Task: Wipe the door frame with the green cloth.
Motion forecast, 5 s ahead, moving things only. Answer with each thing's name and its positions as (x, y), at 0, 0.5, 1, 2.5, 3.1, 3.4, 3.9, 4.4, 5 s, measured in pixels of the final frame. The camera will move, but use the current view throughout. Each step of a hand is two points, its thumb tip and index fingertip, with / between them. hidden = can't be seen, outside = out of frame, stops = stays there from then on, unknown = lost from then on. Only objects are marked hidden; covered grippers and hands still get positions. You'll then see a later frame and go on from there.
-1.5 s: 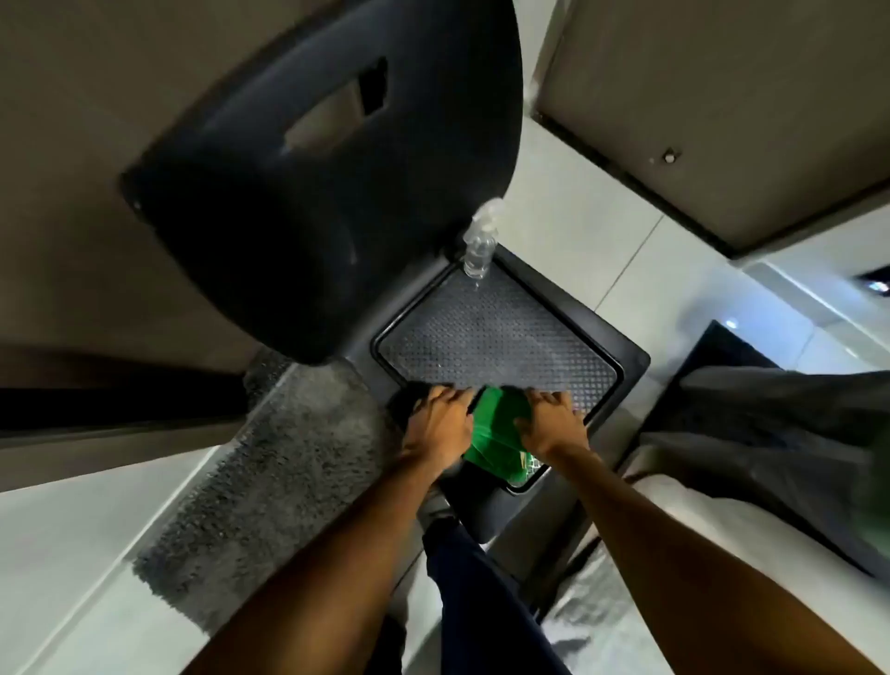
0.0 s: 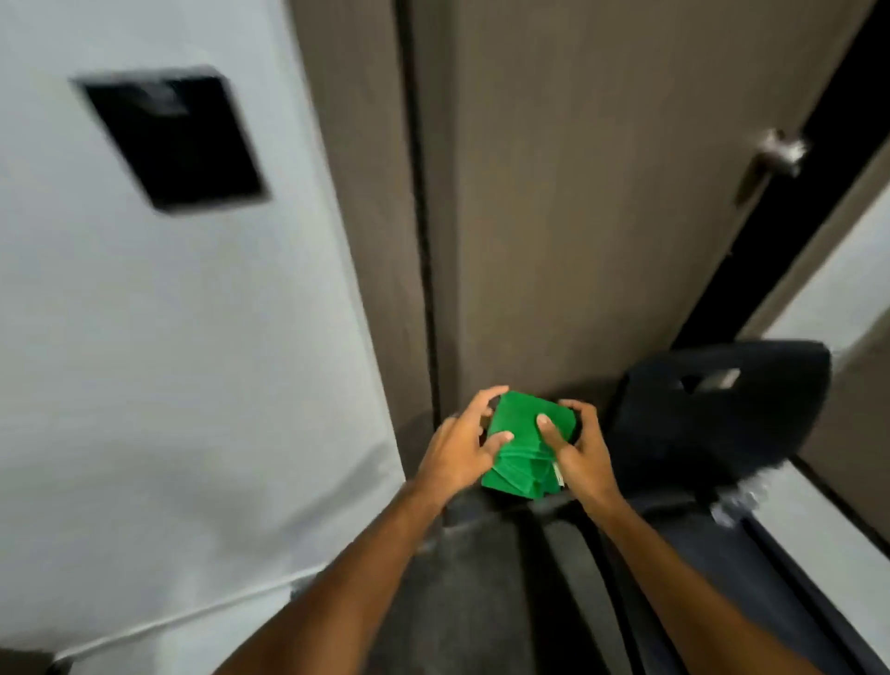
green cloth: (527, 443) outside outside outside outside outside outside hidden hidden
left hand: (509, 437)/(508, 390) outside outside outside outside outside outside unknown
right hand: (537, 422)/(554, 410) outside outside outside outside outside unknown

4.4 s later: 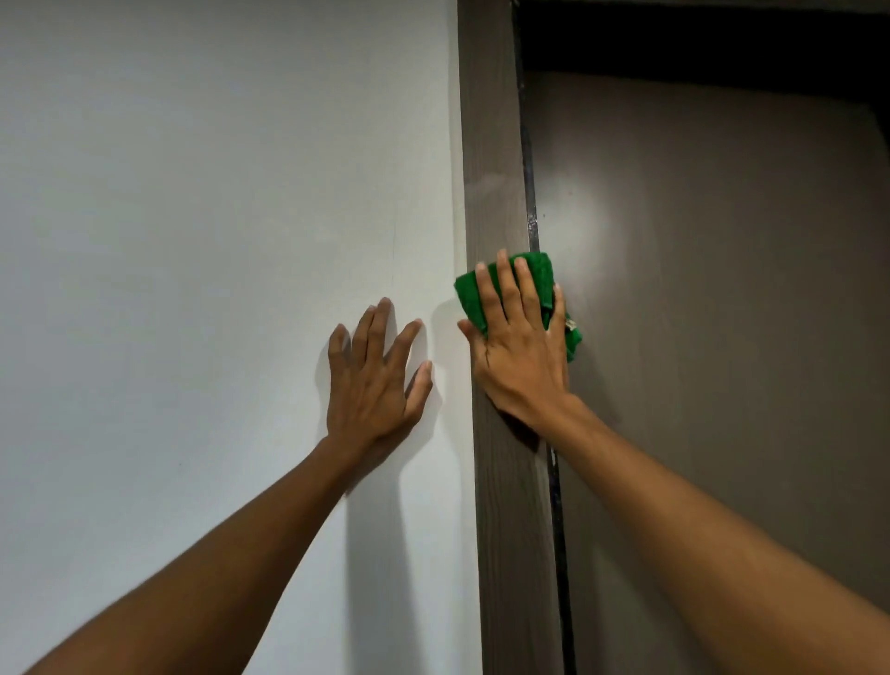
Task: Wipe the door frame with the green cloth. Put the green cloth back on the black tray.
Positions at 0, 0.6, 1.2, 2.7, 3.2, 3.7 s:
green cloth: (512, 303) (503, 203) (523, 204) (552, 665) outside outside
left hand: (424, 367)/(410, 322) (427, 361)/(413, 316) (415, 379)/(405, 331) (440, 615)/(440, 565) outside/(481, 669) outside
right hand: (466, 322)/(487, 265) (451, 209)/(474, 163) (485, 185)/(519, 151) outside/(535, 613) outside/(612, 649) outside

